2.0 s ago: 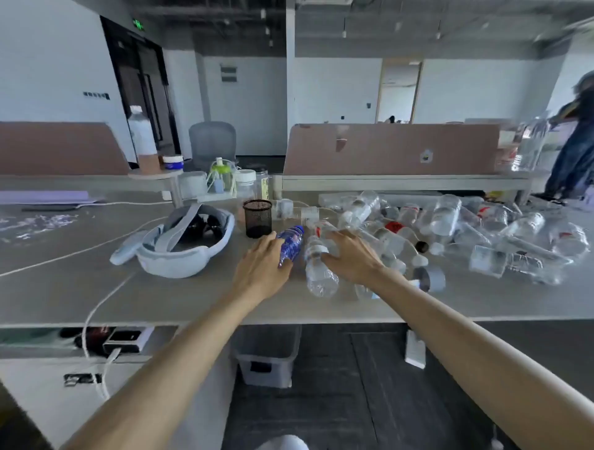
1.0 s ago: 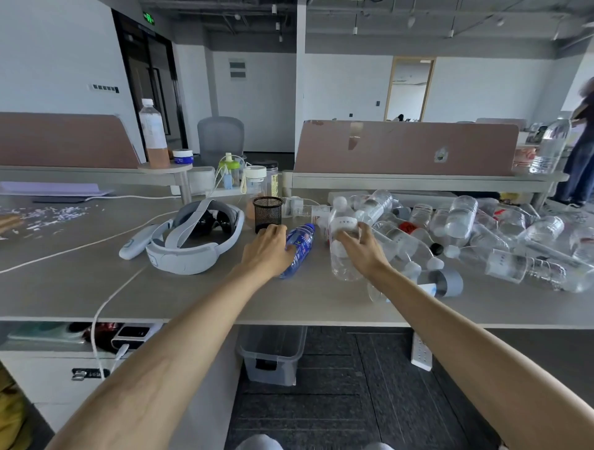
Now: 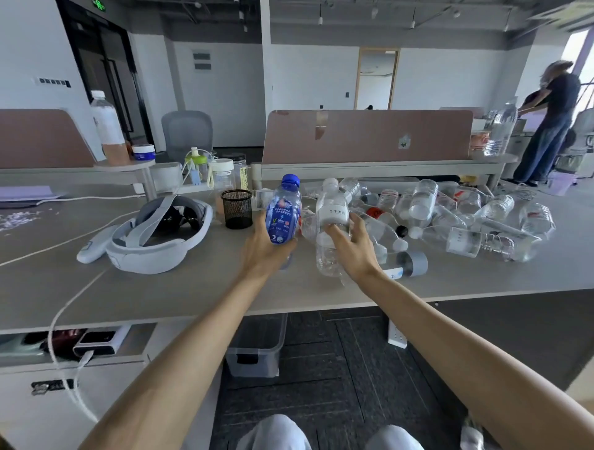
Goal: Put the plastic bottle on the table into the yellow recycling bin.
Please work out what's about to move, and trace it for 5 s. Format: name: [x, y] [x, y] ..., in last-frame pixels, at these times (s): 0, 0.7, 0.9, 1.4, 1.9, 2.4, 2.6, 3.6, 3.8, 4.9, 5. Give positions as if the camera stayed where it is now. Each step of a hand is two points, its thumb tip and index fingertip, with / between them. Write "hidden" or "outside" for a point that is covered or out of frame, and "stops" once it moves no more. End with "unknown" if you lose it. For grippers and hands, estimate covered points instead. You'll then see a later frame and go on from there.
blue-label bottle with blue cap: [283, 219] [402, 197] [525, 220] outside outside outside outside hidden hidden hidden hidden
clear water bottle with white label: [331, 227] [457, 222] [583, 268] outside outside outside hidden hidden hidden hidden hidden
clear bottle with wide gray cap: [392, 269] [392, 269] [392, 269] [392, 269] [392, 269] [392, 269] [392, 269] [392, 269] [392, 269] [330, 231] [300, 229]
left hand: [298, 240]/[275, 213] [421, 218]/[393, 194] [549, 247]/[511, 219] outside outside outside outside outside [552, 302]/[552, 289] [345, 239]/[324, 227] [319, 230]/[305, 228]
right hand: [328, 224]/[341, 212] [450, 226]/[469, 215] [583, 265]/outside outside outside outside outside outside outside/[589, 320] [387, 228]/[381, 214] [360, 224]/[358, 213]

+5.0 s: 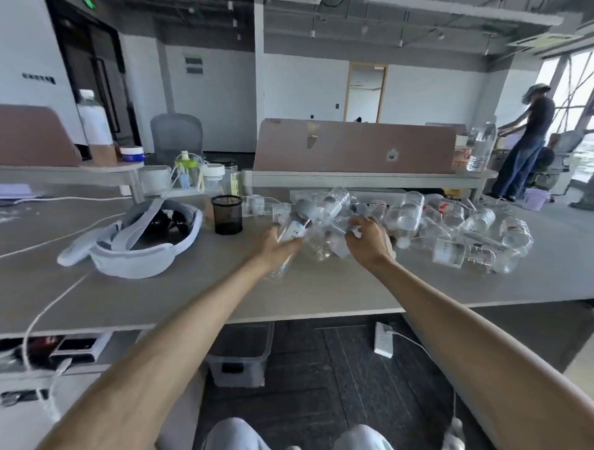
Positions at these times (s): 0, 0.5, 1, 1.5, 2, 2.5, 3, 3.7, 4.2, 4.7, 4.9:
clear bottle with wide gray cap: [291, 237] [235, 232] [246, 238] [358, 218] outside outside outside outside outside hidden hidden
clear bottle with red-and-white label: [294, 227] [294, 227] [300, 237] [396, 225] outside outside outside outside outside hidden hidden
left hand: [310, 238]/[295, 236] [247, 224]/[242, 236] [255, 229]/[253, 242] [368, 205]/[356, 219] outside outside outside outside outside [489, 302]/[491, 298] [390, 263]/[393, 257]
right hand: [350, 233]/[348, 222] [287, 237]/[296, 216] [293, 249]/[314, 229] [397, 231]/[411, 221] outside outside outside outside outside [571, 353]/[568, 336] [457, 291]/[454, 274]

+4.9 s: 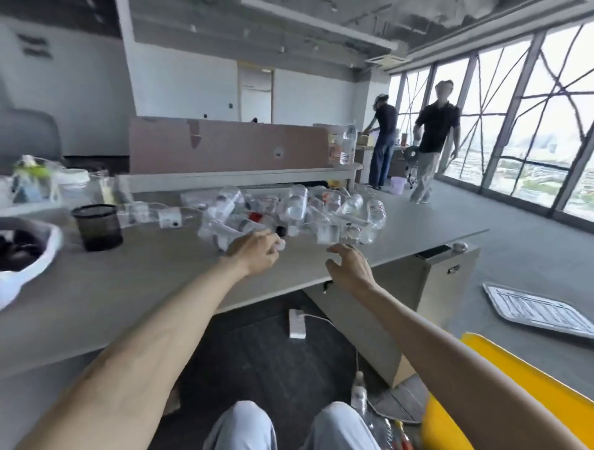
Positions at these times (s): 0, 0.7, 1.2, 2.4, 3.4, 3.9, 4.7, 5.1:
clear bottle with white cap and pale label: [227, 238] [227, 238] [227, 238] [313, 224] [504, 363] [495, 352] [576, 417] hidden
clear ribbed bottle with white cap: [252, 231] [252, 231] [255, 217] [359, 228] outside [557, 420] hidden hidden
left hand: [275, 249]/[279, 243] [184, 244]/[187, 239] [193, 250]/[207, 225] [328, 227]/[301, 207] [542, 361]/[492, 355] [517, 357]/[484, 342] [571, 391]/[548, 364] [514, 351]/[499, 330]
right hand: [330, 262]/[327, 249] [246, 231]/[246, 218] [252, 228]/[263, 212] [354, 231]/[371, 224] outside outside outside [578, 383]/[583, 378]

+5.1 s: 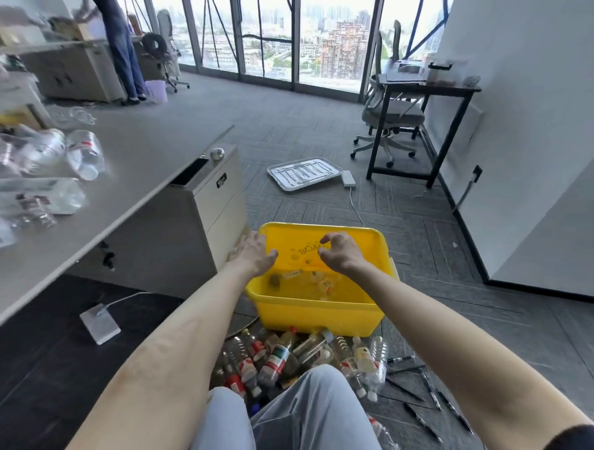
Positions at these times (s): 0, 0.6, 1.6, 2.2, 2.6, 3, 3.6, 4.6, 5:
water bottle with green mountain logo: outside outside outside outside outside outside outside [349, 250] [311, 226]
water bottle with green mountain logo: outside outside outside outside outside outside outside [300, 244] [269, 244]
left hand: [276, 248]/[263, 233] [14, 296]/[0, 275] unknown
right hand: [319, 247]/[322, 239] [94, 286]/[92, 272] outside outside outside outside outside/[5, 162] [338, 246]/[351, 249] [320, 213]/[338, 213]

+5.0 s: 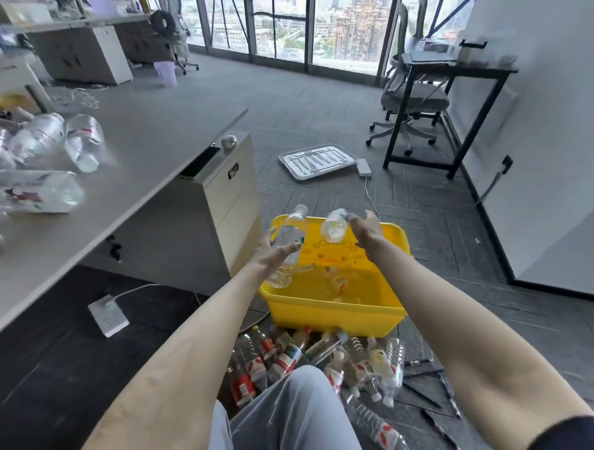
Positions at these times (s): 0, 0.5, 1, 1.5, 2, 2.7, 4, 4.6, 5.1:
water bottle with green mountain logo: [288, 246] [300, 257] [313, 279] hidden hidden hidden hidden hidden hidden
left hand: [300, 242]/[274, 226] [312, 252]/[295, 244] [307, 249]/[296, 241] [251, 238]/[244, 231] [43, 248]/[41, 231] outside unknown
right hand: [346, 213]/[364, 211] [349, 251]/[353, 242] [349, 249]/[353, 239] [305, 239]/[310, 223] [129, 227]/[123, 198] outside outside outside outside

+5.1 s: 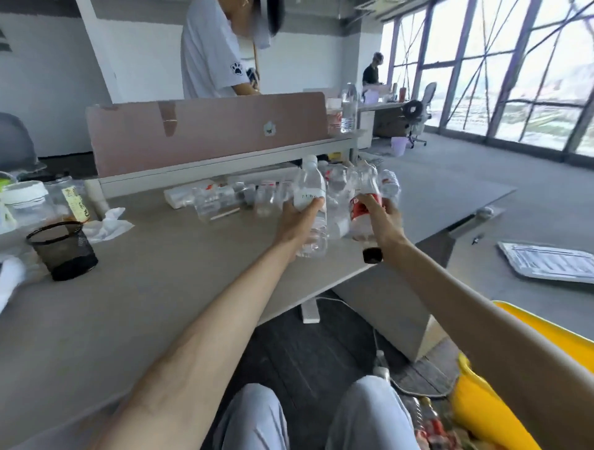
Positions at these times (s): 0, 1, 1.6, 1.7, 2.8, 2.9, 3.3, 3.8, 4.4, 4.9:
small clear bottle with white label: [310, 206] [547, 326] outside outside hidden hidden hidden hidden hidden hidden
red-label cola bottle with black cap: [367, 213] outside hidden hidden hidden hidden hidden hidden hidden hidden
clear ribbed bottle with pale label: [332, 225] [332, 225] [332, 225] [332, 225] [332, 225] [332, 225] [332, 225] [329, 232] [377, 212] [416, 227]
clear ribbed bottle with white label: [298, 207] [298, 207] [298, 207] [298, 207] [298, 207] [298, 207] [298, 207] [298, 207] [298, 208] [337, 191]
left hand: [322, 196]/[306, 200] [563, 332]/[516, 319] outside/[561, 355] outside/[565, 330] [452, 257]/[444, 255] [423, 245]/[417, 243] [303, 226]/[301, 226] [250, 228]/[251, 225] [313, 213]/[271, 203] [352, 212]/[326, 194]
right hand: [359, 196]/[365, 201] outside outside outside [499, 274]/[497, 265] [466, 266]/[462, 255] [352, 235]/[345, 208] [340, 246]/[326, 218] [363, 206]/[370, 208] [404, 211]/[412, 224]

